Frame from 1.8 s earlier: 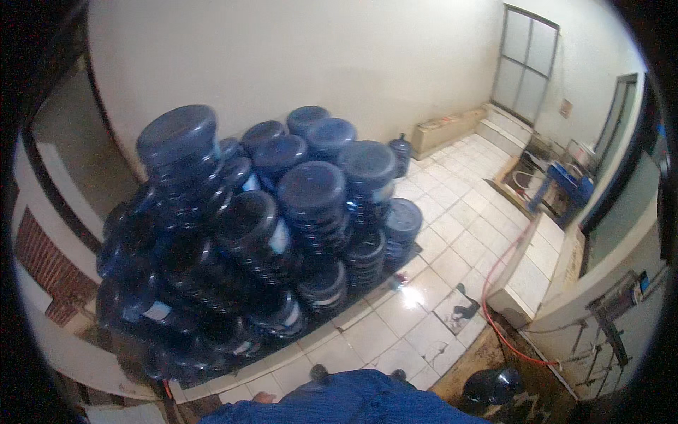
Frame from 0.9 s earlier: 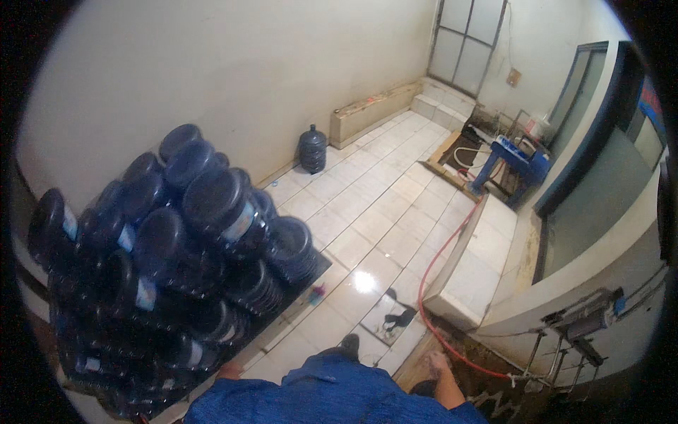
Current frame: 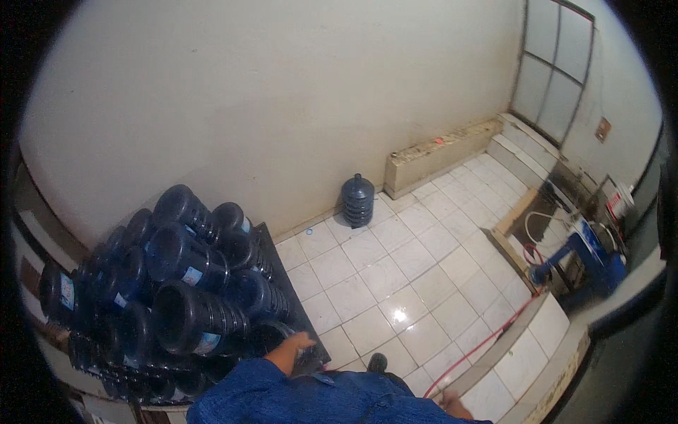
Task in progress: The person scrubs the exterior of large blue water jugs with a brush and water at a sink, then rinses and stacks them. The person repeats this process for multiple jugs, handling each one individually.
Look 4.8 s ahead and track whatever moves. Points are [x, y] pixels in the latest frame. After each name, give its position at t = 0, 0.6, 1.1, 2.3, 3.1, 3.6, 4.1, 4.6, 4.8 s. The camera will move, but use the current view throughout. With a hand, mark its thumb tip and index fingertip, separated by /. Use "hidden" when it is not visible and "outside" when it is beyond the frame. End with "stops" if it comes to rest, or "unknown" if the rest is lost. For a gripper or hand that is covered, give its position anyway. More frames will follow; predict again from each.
large blue water jug: [357, 201] [357, 201] [357, 201] [410, 178] [490, 184] [520, 170] [547, 164] [577, 158] [584, 156]
left hand: [324, 344]/[318, 340] [326, 333]/[323, 340] [358, 224]/[356, 226] [373, 241]/[373, 243] [438, 174]/[442, 186] [474, 150]/[476, 161] [513, 142]/[513, 153] [551, 135]/[549, 146] [558, 138]/[556, 148]
right hand: [448, 380]/[449, 383] [426, 273]/[429, 272] [417, 227]/[420, 229] [413, 179]/[418, 173] [545, 197]/[542, 202] [563, 193]/[558, 197] [581, 191]/[577, 193] [605, 191]/[601, 193] [611, 182]/[608, 185]

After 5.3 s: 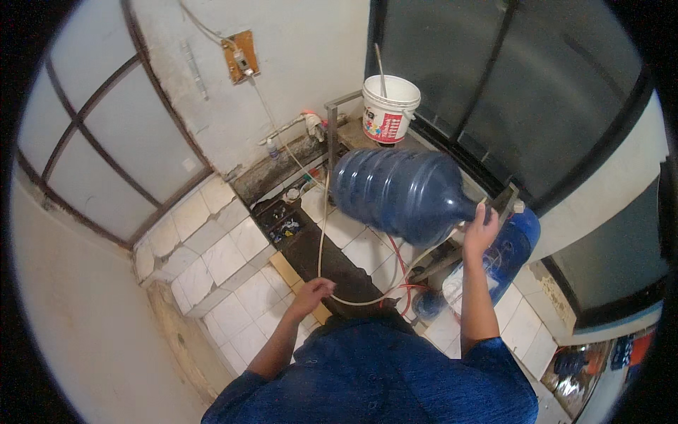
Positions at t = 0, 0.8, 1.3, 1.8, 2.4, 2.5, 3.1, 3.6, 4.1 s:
large blue water jug: [403, 196] [449, 141] [438, 127] [438, 119] [440, 117] [440, 117] [448, 119] [442, 109] [442, 109]
left hand: [329, 289]/[333, 285] [358, 211]/[357, 215] [369, 202]/[378, 201] [365, 177]/[366, 179] [355, 179]/[360, 184] [358, 176]/[361, 182] [312, 68]/[316, 67] [308, 36]/[315, 29] [297, 41]/[303, 41]
right hand: [480, 204]/[480, 207] [482, 135]/[495, 144] [471, 117]/[485, 123] [473, 115]/[489, 123] [476, 118]/[493, 128] [476, 118]/[492, 127] [476, 113]/[491, 118] [449, 171]/[455, 168] [386, 273]/[385, 273]

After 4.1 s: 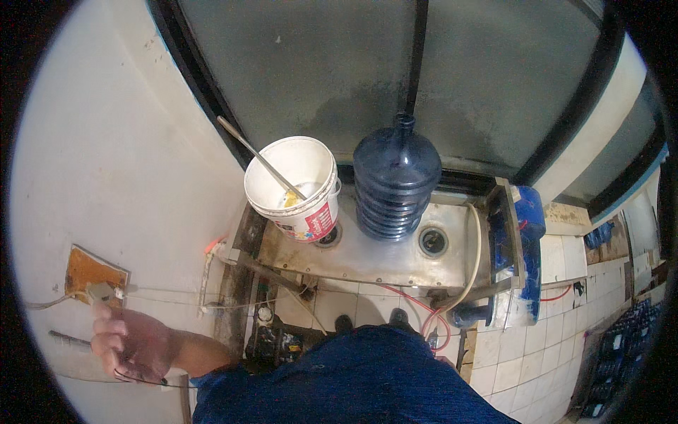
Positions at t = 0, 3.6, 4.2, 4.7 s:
left hand: [119, 366]/[121, 353] [323, 236]/[329, 233] [325, 199]/[331, 200] [372, 165]/[367, 153]
right hand: [433, 363]/[429, 360] [619, 365]/[617, 363] [408, 297]/[387, 281] [473, 226]/[479, 223]

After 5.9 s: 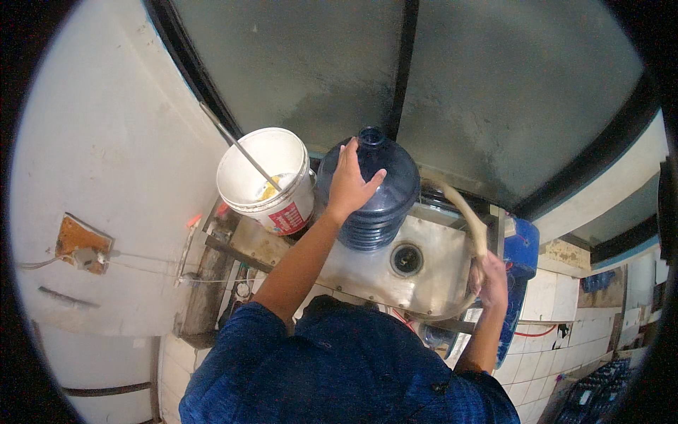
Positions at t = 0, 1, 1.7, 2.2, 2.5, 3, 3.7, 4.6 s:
beige rubber hose: [477, 233] [424, 231] [421, 220] [430, 235] [441, 202] [438, 198] [435, 198] [445, 203]
left hand: [382, 172]/[353, 140] [397, 174]/[379, 136] [387, 144]/[366, 123] [329, 187]/[312, 164] [371, 162]/[360, 143] [384, 138]/[373, 127] [391, 141]/[370, 120] [388, 152]/[383, 132]
right hand: [485, 258]/[475, 252] [414, 279]/[432, 257] [431, 261]/[439, 234] [453, 265]/[455, 244] [463, 237]/[463, 214] [462, 232]/[462, 208] [458, 235]/[458, 211] [469, 241]/[469, 220]

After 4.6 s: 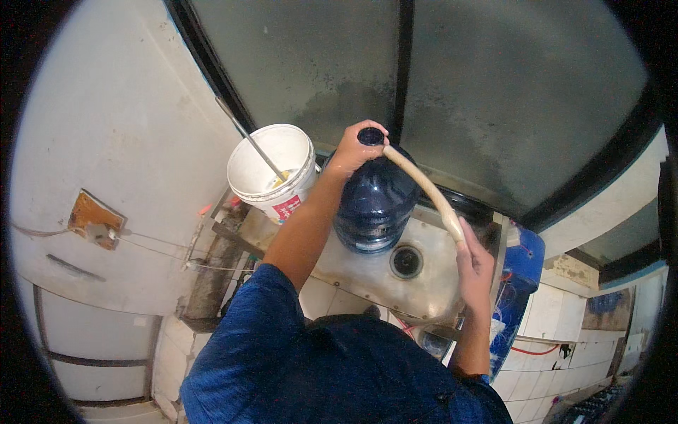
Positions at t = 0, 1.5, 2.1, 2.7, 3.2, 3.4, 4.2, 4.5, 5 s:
large blue water jug: [373, 193] [373, 199] [371, 199] [375, 200] [377, 198] [375, 197] [379, 207] stops
beige rubber hose: [442, 205] [434, 266] [409, 227] [422, 218] [452, 263] [460, 254] [438, 211] [433, 215] [429, 271]
left hand: [388, 150]/[385, 131] [354, 191]/[340, 166] [407, 155]/[402, 136] [405, 160]/[386, 133] [337, 200]/[329, 184] [328, 202]/[324, 193] [404, 160]/[398, 146] [406, 155]/[391, 140] [343, 201]/[343, 184]
right hand: [461, 244]/[464, 222] [439, 306]/[450, 288] [408, 268]/[425, 247] [428, 258]/[437, 235] [465, 298]/[469, 281] [471, 288]/[475, 271] [454, 252]/[458, 228] [444, 257]/[450, 233] [426, 309]/[439, 292]

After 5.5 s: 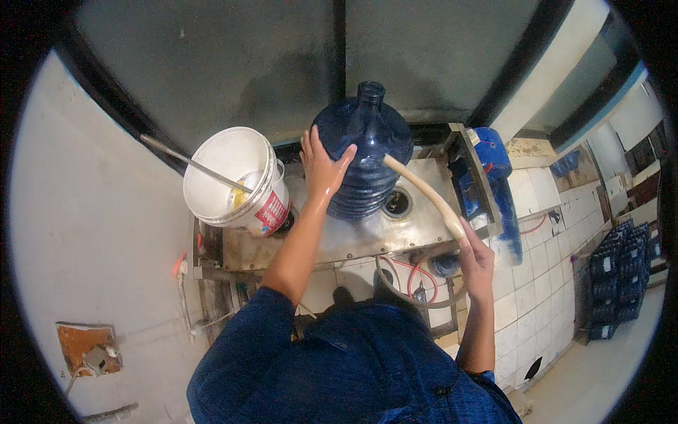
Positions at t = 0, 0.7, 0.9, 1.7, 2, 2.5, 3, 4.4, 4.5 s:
large blue water jug: [362, 155] [376, 146] [371, 161] [356, 178] [361, 172] [364, 169] stops
beige rubber hose: [443, 208] [443, 152] [443, 162] [454, 153] [460, 153] [452, 149] [368, 175] [454, 128] [453, 128]
left hand: [355, 149]/[317, 126] [312, 121]/[298, 126] [290, 169]/[283, 167] [307, 163]/[289, 166] [320, 154]/[298, 156] [323, 151]/[304, 151] [333, 175]/[313, 152] [333, 145]/[312, 145] [332, 145]/[312, 145]
right hand: [463, 239]/[463, 221] [468, 178]/[461, 159] [468, 182]/[460, 166] [473, 166]/[466, 156] [481, 167]/[475, 159] [469, 165]/[466, 155] [393, 191]/[387, 175] [470, 138]/[465, 131] [470, 135]/[464, 130]

